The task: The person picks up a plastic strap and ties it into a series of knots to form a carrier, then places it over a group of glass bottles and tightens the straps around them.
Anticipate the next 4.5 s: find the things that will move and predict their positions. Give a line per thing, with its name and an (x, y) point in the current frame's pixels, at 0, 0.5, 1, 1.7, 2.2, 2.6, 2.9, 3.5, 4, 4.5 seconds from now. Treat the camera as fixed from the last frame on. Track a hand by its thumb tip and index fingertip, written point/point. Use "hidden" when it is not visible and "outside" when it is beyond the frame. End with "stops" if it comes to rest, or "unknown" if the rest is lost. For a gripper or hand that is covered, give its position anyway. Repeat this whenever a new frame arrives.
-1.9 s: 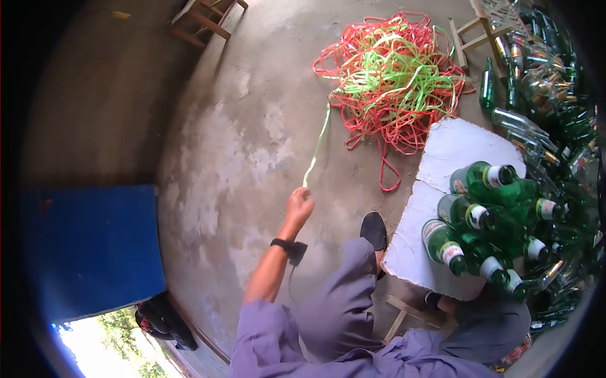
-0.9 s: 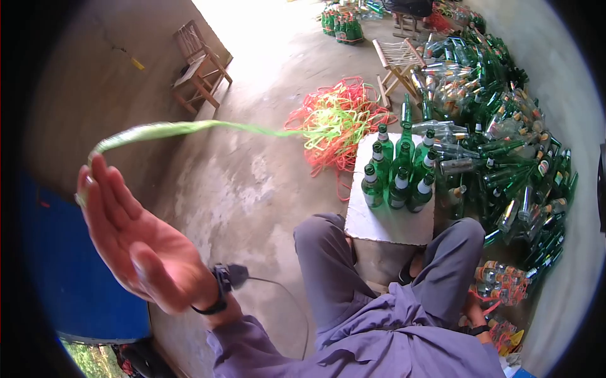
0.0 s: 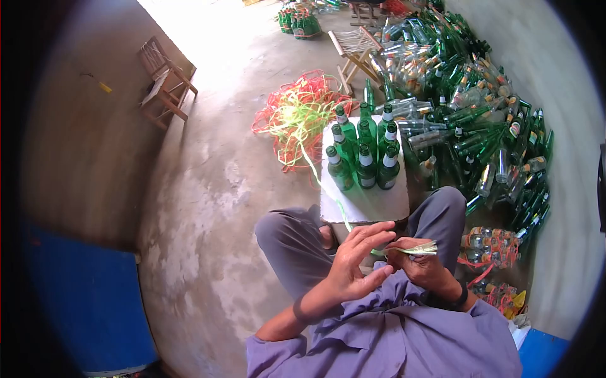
green plastic strap: (322, 184) (324, 208) (252, 192) (202, 213) (337, 249) (353, 254) (356, 259) (351, 191) (301, 170) (268, 149)
left hand: (390, 269)/(393, 232) (282, 210)/(288, 201) (152, 174)/(156, 167) (95, 153)/(97, 143) (332, 212)/(335, 207) (355, 227)/(354, 222) (357, 231)/(355, 223) (262, 191)/(267, 183) (197, 156)/(204, 152) (151, 117)/(158, 109)
right hand: (392, 253)/(388, 254) (450, 203)/(438, 206) (442, 196)/(429, 199) (491, 176)/(480, 172) (387, 226)/(376, 237) (376, 231)/(366, 237) (364, 236)/(359, 245) (455, 204)/(451, 213) (498, 187)/(495, 192) (491, 191)/(486, 197)

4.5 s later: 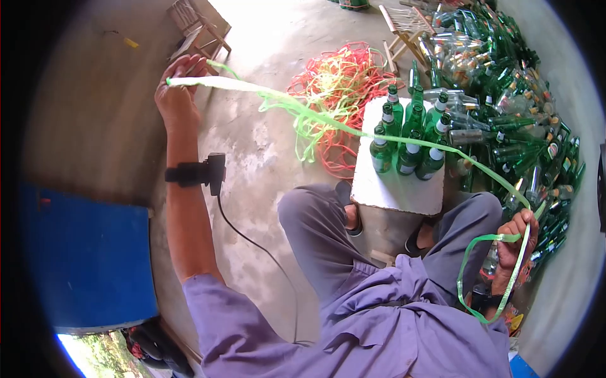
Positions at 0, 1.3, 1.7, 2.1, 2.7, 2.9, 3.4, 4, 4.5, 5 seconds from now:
green plastic strap: (327, 120) (354, 207) (361, 200) (372, 202) (366, 215) (370, 194) (341, 159) (335, 169) (334, 168) (303, 212)
left hand: (178, 68)/(187, 59) (273, 165)/(285, 144) (395, 271)/(415, 257) (382, 261)/(407, 246) (351, 210)/(360, 206) (331, 164)/(337, 160) (284, 122)/(291, 119) (298, 168)/(301, 157) (282, 158)/(286, 153) (246, 213)/(245, 205)
right hand: (534, 215)/(529, 220) (524, 220)/(518, 217) (393, 220)/(389, 234) (400, 239)/(397, 245) (409, 241)/(403, 246) (409, 236)/(402, 241) (393, 212)/(382, 216) (428, 189)/(418, 190) (426, 201)/(418, 203) (395, 238)/(391, 234)

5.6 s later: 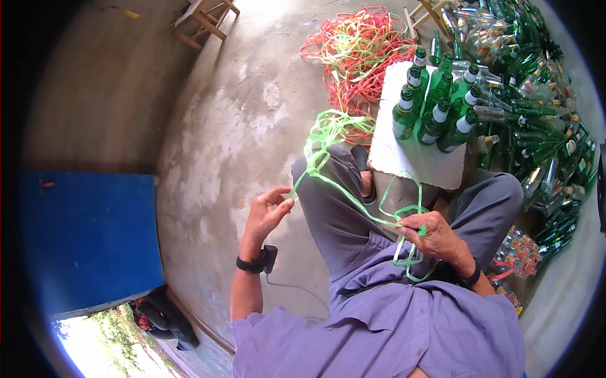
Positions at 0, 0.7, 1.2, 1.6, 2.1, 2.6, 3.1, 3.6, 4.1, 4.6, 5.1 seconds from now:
green plastic strap: (317, 168) (318, 163) (338, 173) (356, 185) (361, 197) (365, 197) (355, 207) (361, 203) (371, 210) (374, 203) (372, 203)
left hand: (290, 205)/(290, 193) (294, 201)/(297, 193) (333, 234)/(337, 226) (363, 246)/(364, 238) (374, 251)/(375, 245) (357, 222)/(364, 204) (347, 228)/(346, 223) (353, 230)/(355, 228) (354, 230)/(356, 228) (332, 215)/(326, 219) (277, 196)/(283, 197)
right hand: (404, 231)/(401, 225) (391, 233)/(396, 222) (388, 226)/(383, 217) (385, 224)/(372, 218) (370, 227)/(366, 228) (368, 235)/(368, 231) (367, 228)/(368, 226) (369, 222)/(369, 207) (381, 208)/(379, 207) (391, 196)/(389, 201) (391, 201)/(389, 205)

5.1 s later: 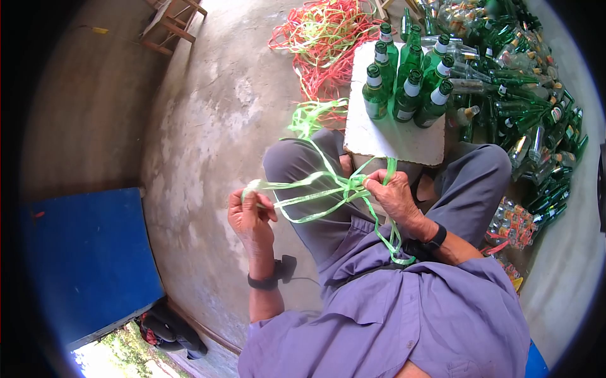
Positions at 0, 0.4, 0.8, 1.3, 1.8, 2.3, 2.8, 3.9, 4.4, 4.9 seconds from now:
green plastic strap: (347, 187) (340, 188) (339, 188) (336, 192) (337, 192) (337, 190) (340, 190) (348, 198) (338, 198) (349, 198)
left hand: (247, 191)/(253, 191) (213, 194)/(214, 185) (229, 193)/(234, 191) (262, 206)/(244, 183) (314, 201)/(321, 182) (255, 193)/(252, 178) (329, 204)/(328, 191) (330, 197)/(328, 196) (318, 192)/(315, 186) (331, 213)/(332, 206)
right hand: (367, 182)/(366, 187) (366, 184)/(364, 189) (366, 185)/(365, 190) (358, 193)/(358, 194) (358, 194)/(358, 193) (359, 192)/(360, 193) (363, 191)/(362, 192) (369, 191)/(367, 197) (362, 198)/(363, 200) (369, 189)/(367, 194)

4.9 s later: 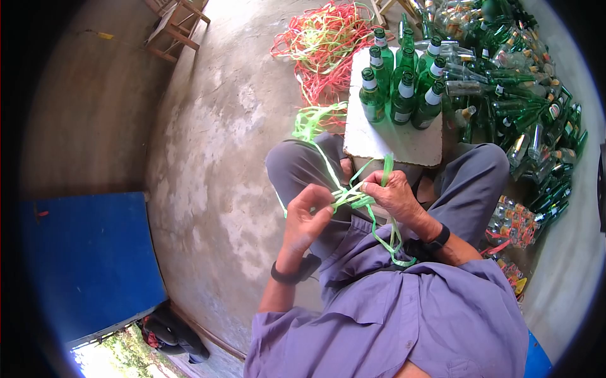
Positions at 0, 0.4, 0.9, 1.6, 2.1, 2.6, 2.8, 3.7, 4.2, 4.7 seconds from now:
green plastic strap: (346, 195) (341, 194) (336, 186) (340, 182) (341, 179) (341, 177) (340, 179) (341, 184) (345, 190) (346, 190)
left hand: (328, 209)/(329, 202) (324, 188)/(324, 187) (281, 164)/(291, 166) (272, 169)/(272, 161) (266, 160)/(261, 152) (251, 164)/(249, 153) (230, 171)/(230, 154) (206, 181)/(203, 170) (257, 184)/(247, 169) (305, 179)/(312, 167)
right hand: (364, 186)/(364, 191) (361, 190)/(362, 195) (365, 183)/(363, 188) (372, 180)/(372, 184) (376, 180)/(375, 183) (382, 174)/(384, 177) (378, 176)/(379, 179) (379, 181)/(379, 184) (372, 187)/(372, 189) (372, 187)/(372, 190)

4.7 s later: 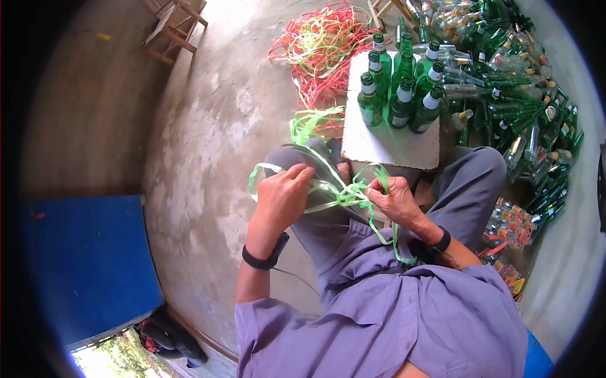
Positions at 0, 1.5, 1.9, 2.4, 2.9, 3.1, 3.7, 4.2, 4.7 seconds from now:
green plastic strap: (346, 195) (348, 191) (327, 192) (333, 195) (345, 191) (344, 192) (357, 171) (363, 171) (266, 168)
left hand: (305, 184)/(312, 171) (301, 223)/(302, 219) (172, 226)/(180, 225) (314, 225)/(309, 211) (334, 242)/(331, 238) (248, 217)/(253, 222) (230, 213)/(220, 200) (348, 177)/(354, 171) (156, 136)/(160, 130)
right hand: (371, 192)/(372, 195) (376, 180)/(376, 185) (379, 179)/(378, 183) (365, 190)/(366, 193) (373, 183)/(373, 186) (381, 177)/(381, 181) (386, 170)/(383, 174) (393, 169)/(385, 173) (359, 199)/(354, 204)

